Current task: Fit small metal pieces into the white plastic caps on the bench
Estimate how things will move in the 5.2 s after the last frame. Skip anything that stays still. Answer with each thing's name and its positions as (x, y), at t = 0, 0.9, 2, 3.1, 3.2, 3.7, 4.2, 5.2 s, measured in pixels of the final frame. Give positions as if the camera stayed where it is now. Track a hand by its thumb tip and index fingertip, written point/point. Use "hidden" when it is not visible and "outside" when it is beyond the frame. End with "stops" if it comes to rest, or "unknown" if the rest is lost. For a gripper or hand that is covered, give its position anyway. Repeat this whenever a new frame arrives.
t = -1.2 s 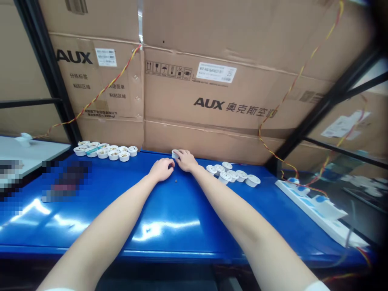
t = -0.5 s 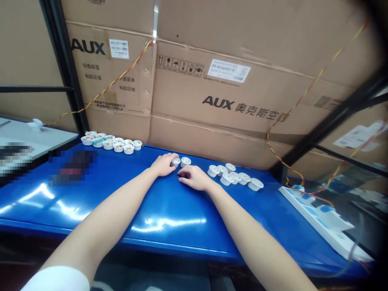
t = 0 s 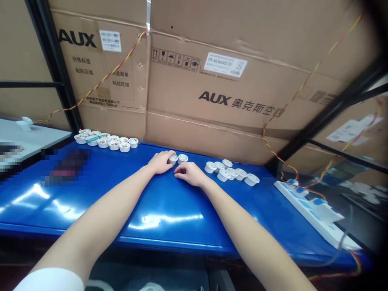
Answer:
white plastic cap: (173, 158) (179, 162) (179, 164) (180, 164) (180, 164) (180, 164) (179, 168) (181, 171)
left hand: (172, 164)/(176, 155) (180, 167)/(184, 158) (179, 169)/(185, 159) (180, 170)/(184, 159) (180, 170)/(184, 158) (180, 171)/(185, 158) (169, 162)/(168, 159) (175, 174)/(174, 173)
right hand: (176, 176)/(174, 175) (182, 161)/(182, 161) (181, 163)/(179, 164) (178, 167)/(178, 163) (177, 168)/(178, 163) (178, 168)/(179, 164) (177, 171)/(179, 165) (179, 173)/(181, 169)

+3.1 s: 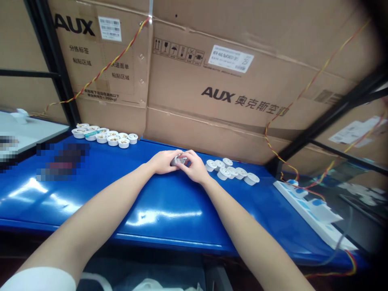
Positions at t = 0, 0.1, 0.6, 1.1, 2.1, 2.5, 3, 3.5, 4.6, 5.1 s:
white plastic cap: (179, 161) (179, 161) (180, 162) (179, 166) (181, 168) (180, 168) (180, 170) (180, 170) (200, 165) hidden
left hand: (180, 167)/(184, 156) (180, 167)/(185, 156) (180, 169)/(185, 156) (169, 159)/(167, 156) (175, 172)/(174, 171) (173, 166)/(173, 167) (182, 161)/(180, 157) (184, 158)/(182, 155) (173, 153)/(173, 154) (172, 161)/(175, 152)
right hand: (178, 164)/(178, 160) (177, 165)/(178, 160) (178, 165)/(179, 161) (177, 169)/(179, 163) (179, 170)/(181, 166) (177, 171)/(180, 165) (182, 159)/(179, 160) (182, 159)/(180, 160) (199, 154)/(196, 155) (185, 162)/(181, 159)

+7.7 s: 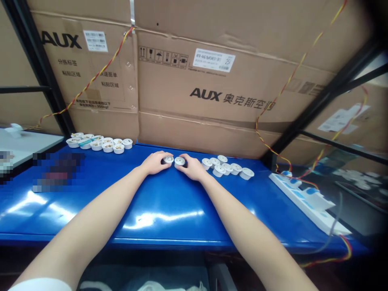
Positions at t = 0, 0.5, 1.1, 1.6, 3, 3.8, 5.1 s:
white plastic cap: (179, 162) (180, 164) (180, 163) (180, 162) (179, 163) (183, 149) (183, 149)
white plastic cap: (169, 159) (169, 161) (169, 161) (169, 161) (170, 163) (172, 147) (172, 147)
white plastic cap: (206, 163) (206, 163) (206, 163) (206, 163) (206, 163) (206, 163) (191, 161)
left hand: (171, 165)/(174, 156) (172, 168)/(171, 157) (173, 167)/(172, 159) (173, 167)/(172, 160) (167, 161)/(176, 163) (169, 163)/(171, 160) (178, 172)/(182, 169)
right hand: (178, 167)/(179, 157) (176, 170)/(178, 158) (176, 169)/(177, 159) (178, 168)/(178, 159) (184, 163)/(176, 160) (183, 166)/(182, 159) (183, 161)/(193, 156)

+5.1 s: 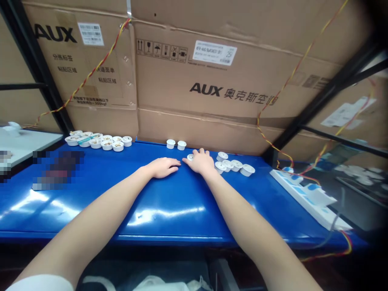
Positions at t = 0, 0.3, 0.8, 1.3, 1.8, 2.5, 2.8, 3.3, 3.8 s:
white plastic cap: (191, 158) (190, 156) (174, 156) (169, 155) (168, 155) (169, 157) (168, 156) (159, 149) (164, 144)
white plastic cap: hidden hidden (186, 157) (186, 157) (182, 157) (180, 161) (182, 158) (189, 154) (191, 146)
left hand: (178, 169)/(182, 166) (174, 163)/(180, 159) (169, 163)/(178, 155) (171, 160)/(171, 151) (171, 160)/(170, 151) (169, 157)/(173, 158) (167, 158)/(172, 156) (160, 154)/(156, 156) (165, 155)/(164, 148)
right hand: (183, 158)/(193, 153) (184, 160)/(193, 153) (182, 161)/(180, 150) (183, 162)/(184, 154) (179, 162)/(179, 152) (185, 161)/(175, 158) (185, 161)/(180, 154) (185, 157)/(190, 162) (182, 157)/(184, 151)

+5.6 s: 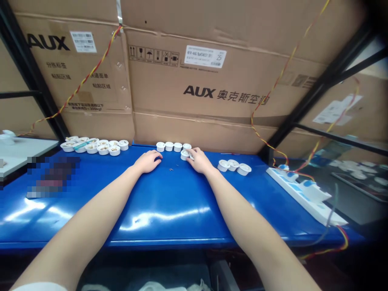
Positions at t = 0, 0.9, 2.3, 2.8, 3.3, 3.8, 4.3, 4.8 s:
white plastic cap: hidden (182, 157) (189, 155) stops
white plastic cap: (185, 154) (165, 156) (160, 153) (158, 150) stops
white plastic cap: (223, 166) (223, 166) (223, 166) (223, 166) (222, 167) (207, 167) (190, 160) (182, 160)
left hand: (160, 160)/(163, 159) (165, 160)/(163, 156) (159, 157)/(158, 149) (163, 161)/(163, 156) (164, 164)/(174, 160) (170, 171)/(181, 168) (169, 171)/(179, 173) (165, 162)/(176, 157)
right hand: (187, 159)/(185, 150) (179, 162)/(177, 151) (187, 158)/(193, 160) (184, 162)/(186, 160) (212, 154)/(221, 155) (194, 159)/(203, 157) (183, 165)/(191, 161) (181, 164)/(183, 155)

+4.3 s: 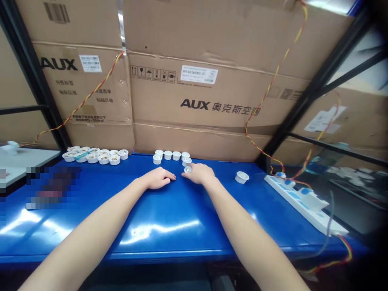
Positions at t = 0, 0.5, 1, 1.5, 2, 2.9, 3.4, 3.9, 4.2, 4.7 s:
white plastic cap: (189, 169) (180, 168) (169, 168) (168, 168) (166, 167) (164, 164) (167, 160) stops
white plastic cap: hidden hidden (180, 169) (179, 169) (178, 167) (177, 165) (177, 161) stops
white plastic cap: (242, 177) (242, 177) (242, 177) (242, 177) (242, 177) (242, 177) (242, 177) (217, 174) (203, 172) (185, 173)
left hand: (168, 180)/(178, 182) (164, 171)/(175, 165) (165, 172)/(171, 165) (169, 173)/(171, 162) (165, 166)/(171, 164) (163, 169)/(162, 169) (167, 171)/(169, 167) (168, 174)/(170, 170) stops
right hand: (182, 173)/(189, 169) (179, 173)/(181, 164) (179, 175)/(175, 165) (177, 176)/(175, 165) (181, 168)/(175, 163) (178, 170)/(181, 175) (193, 163)/(195, 165) (212, 169)/(218, 167) (202, 175)/(198, 167) (183, 180)/(183, 169)

